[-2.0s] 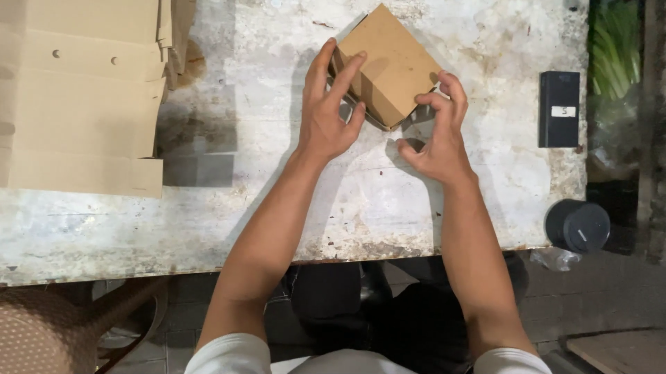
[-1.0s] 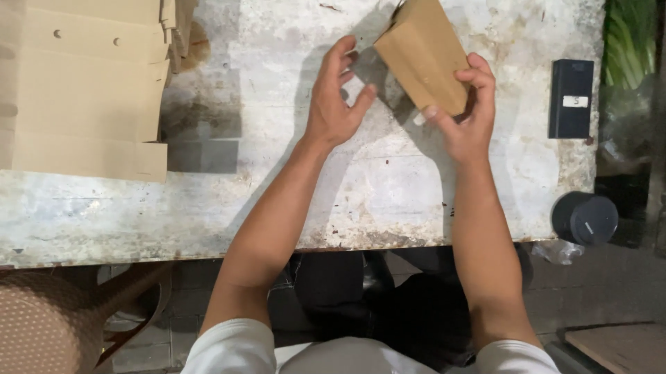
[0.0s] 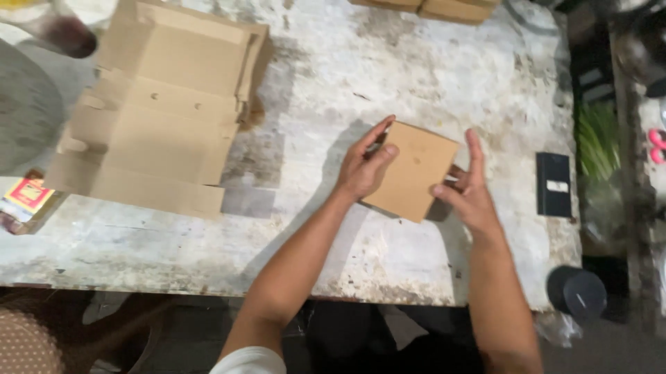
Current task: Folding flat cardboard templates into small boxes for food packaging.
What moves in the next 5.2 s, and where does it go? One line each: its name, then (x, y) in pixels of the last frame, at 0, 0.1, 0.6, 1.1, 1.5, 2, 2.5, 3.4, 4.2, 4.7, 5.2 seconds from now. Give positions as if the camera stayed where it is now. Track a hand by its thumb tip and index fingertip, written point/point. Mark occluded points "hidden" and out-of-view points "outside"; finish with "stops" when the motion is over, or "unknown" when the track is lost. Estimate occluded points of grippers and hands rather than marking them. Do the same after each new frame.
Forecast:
folded brown cardboard box: (410, 170) (434, 139) outside outside outside outside outside outside outside hidden hidden
cardboard box template with two holes: (166, 112) (166, 112) (166, 112) (166, 112) (166, 112) (166, 112) (166, 112) (169, 118) (423, 148) (434, 120) (415, 107)
left hand: (395, 147)/(389, 118) (361, 129)/(372, 116) (409, 190)/(400, 196) (409, 191)/(398, 200) (401, 181)/(387, 186) (283, 52)/(263, 23) outside (214, 139)/(199, 139) (426, 171)/(429, 168) (421, 199)/(418, 196) (416, 187)/(411, 186)
right hand: (433, 189)/(472, 134) (463, 156)/(494, 114) outside outside (396, 147)/(404, 142) (411, 163)/(417, 158) (426, 167)/(426, 176) (419, 174)/(421, 172) (457, 150)/(436, 136) (447, 146)/(450, 132) (436, 158)/(440, 143)

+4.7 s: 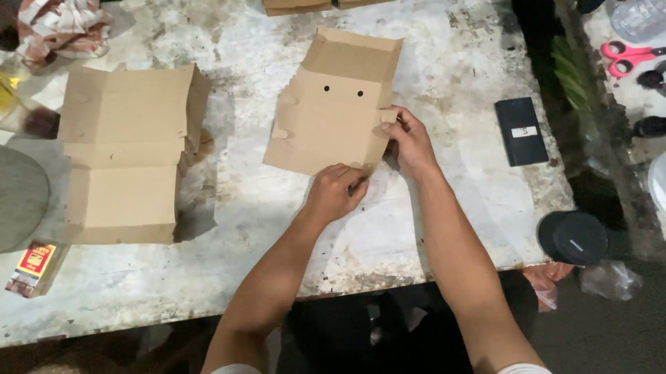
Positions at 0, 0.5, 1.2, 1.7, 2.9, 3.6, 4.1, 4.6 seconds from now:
cardboard box template with two holes: (337, 104) (315, 96) (297, 92) (301, 93) (337, 91) (322, 79) (340, 73) (330, 75)
left hand: (367, 182)/(364, 179) (358, 171)/(354, 171) (341, 150)/(344, 152) (350, 157)/(342, 141) (311, 141)/(281, 124) (318, 141)/(318, 157) (332, 149)/(332, 141) (335, 151)/(320, 126)
right hand: (382, 124)/(383, 109) (378, 138)/(378, 123) (352, 152)/(361, 135) (350, 154)/(360, 135) (414, 127)/(423, 122) (334, 184)/(335, 158) (359, 149)/(365, 142) (351, 156)/(353, 144)

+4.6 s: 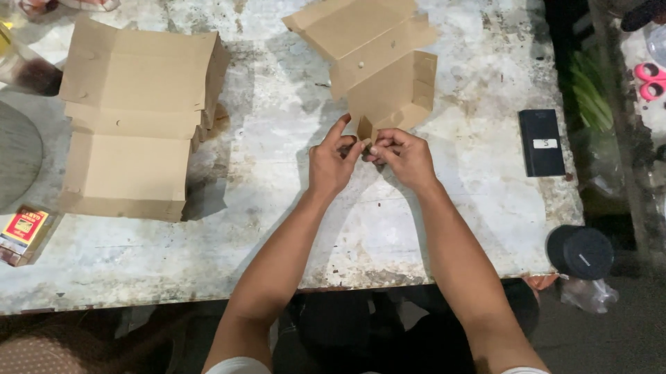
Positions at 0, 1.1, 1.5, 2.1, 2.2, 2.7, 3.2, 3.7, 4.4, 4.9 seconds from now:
cardboard box template with two holes: (377, 62) (402, 70) (375, 78) (341, 102) (335, 102) (313, 104) (311, 113) (326, 127) (331, 133) (330, 160)
left hand: (359, 143)/(347, 115) (350, 141)/(347, 119) (316, 129)/(316, 109) (343, 131)/(341, 109) (342, 129)/(334, 106) (353, 137)/(345, 121) (349, 134)/(348, 125) (366, 145)/(371, 143) (377, 151)/(377, 147) (355, 157)/(355, 159)
right hand: (373, 150)/(376, 137) (362, 166)/(355, 139) (414, 117)/(458, 102) (364, 151)/(383, 108) (354, 164)/(369, 116) (347, 179)/(349, 145) (367, 142)/(371, 146) (372, 139)/(371, 143) (372, 141)/(368, 139) (366, 146)/(372, 136)

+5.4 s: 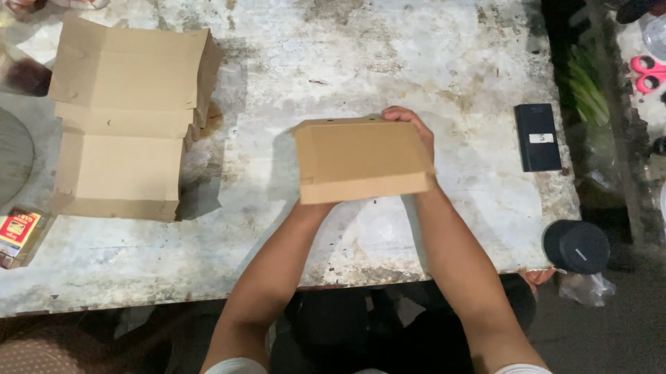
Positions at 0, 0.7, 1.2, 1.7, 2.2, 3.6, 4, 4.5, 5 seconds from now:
cardboard box template with two holes: (362, 160) (386, 114) (385, 126) (389, 101) (409, 109) (403, 131) (410, 135) (414, 150) (416, 153)
left hand: (353, 150)/(352, 156) (354, 132)/(343, 106) (356, 137)/(355, 112) (338, 129)/(333, 107) (370, 150)/(379, 134) (369, 147)/(364, 148) (368, 148)/(365, 150) (372, 148)/(374, 148) (367, 147)/(369, 135)
right hand: (401, 124)/(388, 120) (416, 113)/(421, 112) (418, 128)/(432, 99) (440, 111)/(464, 97) (377, 149)/(387, 123) (404, 135)/(388, 143) (413, 141)/(401, 145) (444, 174)/(435, 177) (424, 142)/(419, 146)

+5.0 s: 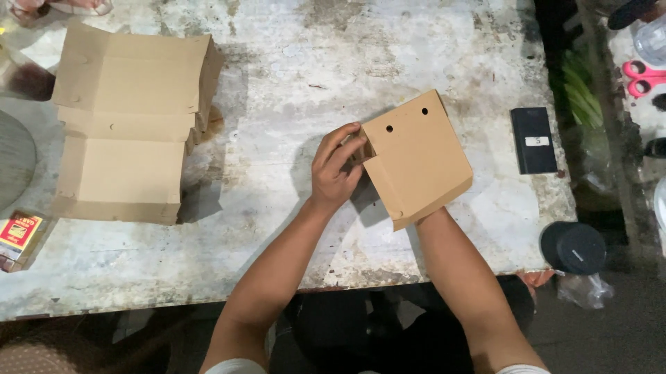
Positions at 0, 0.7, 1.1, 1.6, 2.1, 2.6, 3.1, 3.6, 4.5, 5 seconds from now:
cardboard box template with two holes: (413, 156) (376, 135) (385, 144) (381, 139) (374, 146) (377, 143) (368, 145) stops
left hand: (365, 150)/(367, 138) (319, 123)/(321, 112) (341, 131)/(345, 125) (345, 124)/(353, 123) (343, 136)/(345, 139) (342, 134)/(335, 117) (313, 126)/(315, 110) stops
right hand: (421, 145)/(416, 149) (439, 114)/(447, 120) (431, 135)/(423, 127) (442, 117)/(415, 120) (411, 122)/(417, 125) (429, 117)/(441, 100) (428, 118)/(434, 113) (427, 118)/(430, 129) (417, 122)/(423, 130) (416, 123)/(418, 123)

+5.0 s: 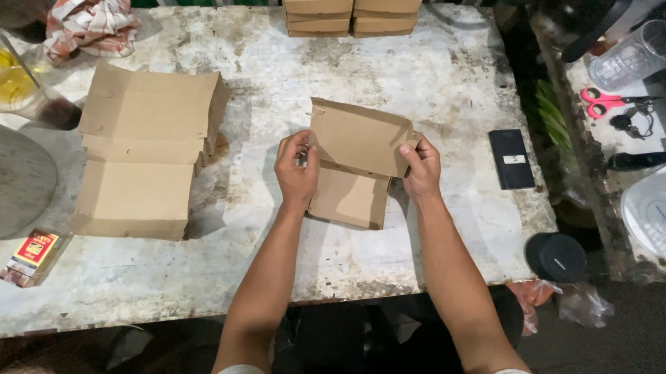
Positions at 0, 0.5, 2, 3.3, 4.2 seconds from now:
cardboard box template with two holes: (357, 163) (357, 161) (339, 176) (328, 178) (327, 180)
left hand: (311, 147)/(308, 132) (311, 148)/(308, 132) (421, 146)/(400, 138) (380, 167)/(381, 168) (386, 172)/(388, 170)
right hand: (402, 144)/(404, 143) (404, 140)/(407, 145) (409, 152)/(405, 153) (388, 166)/(390, 167) (390, 168)/(388, 169)

